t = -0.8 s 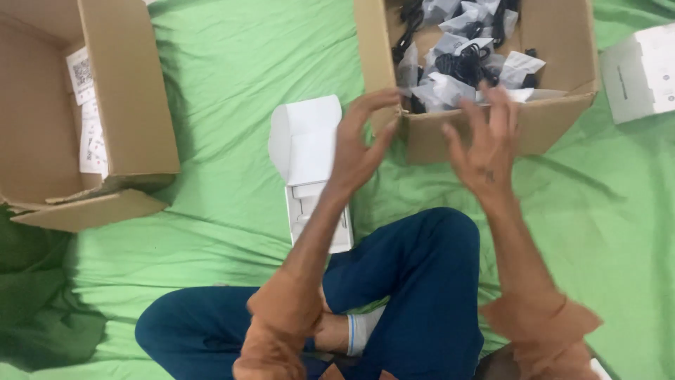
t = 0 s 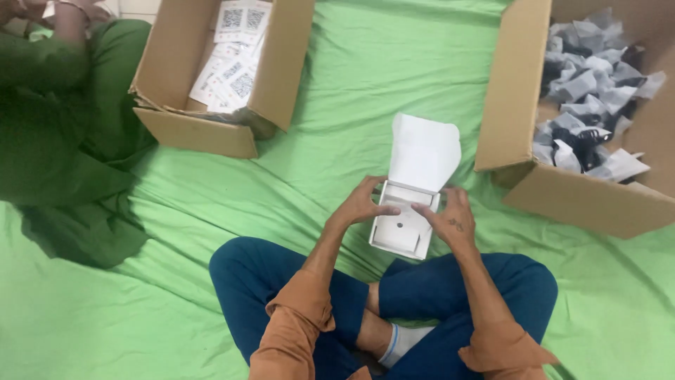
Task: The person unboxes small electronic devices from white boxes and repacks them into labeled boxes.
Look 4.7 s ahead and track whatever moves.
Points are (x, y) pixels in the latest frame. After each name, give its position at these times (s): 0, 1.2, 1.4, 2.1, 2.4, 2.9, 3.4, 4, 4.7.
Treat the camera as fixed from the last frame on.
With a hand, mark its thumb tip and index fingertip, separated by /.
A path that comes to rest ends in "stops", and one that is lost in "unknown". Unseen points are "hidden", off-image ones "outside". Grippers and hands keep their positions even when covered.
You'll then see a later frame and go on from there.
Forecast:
small white product box with hinged lid: (405, 216) (409, 224) (411, 223) (405, 206) (408, 208) (409, 214) (401, 238) (406, 238) (409, 203)
left hand: (396, 213)/(386, 175) (394, 200)/(379, 182) (394, 240)/(389, 178) (377, 150)/(373, 149) (391, 157)/(389, 148) (382, 216)/(388, 173) (359, 231)/(383, 204) (379, 235)/(376, 198) (381, 217)/(379, 186)
right hand: (412, 207)/(440, 186) (415, 214)/(440, 193) (415, 248)/(415, 210) (458, 161)/(448, 167) (469, 162)/(445, 170) (432, 230)/(442, 187) (443, 251)/(425, 211) (440, 255)/(429, 218) (437, 231)/(434, 187)

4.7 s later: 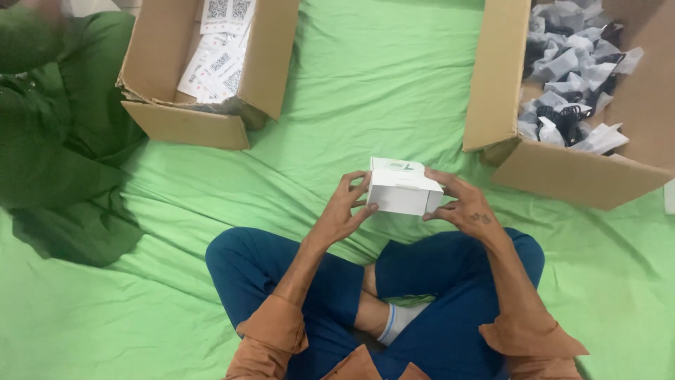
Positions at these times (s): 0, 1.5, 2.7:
small white product box with hinged lid: (403, 188) (543, 234) outside
left hand: (376, 203)/(373, 172) (505, 258)/(505, 212) (562, 255)/(585, 224)
right hand: (432, 214)/(426, 171) (513, 274)/(566, 243) (671, 238)/outside

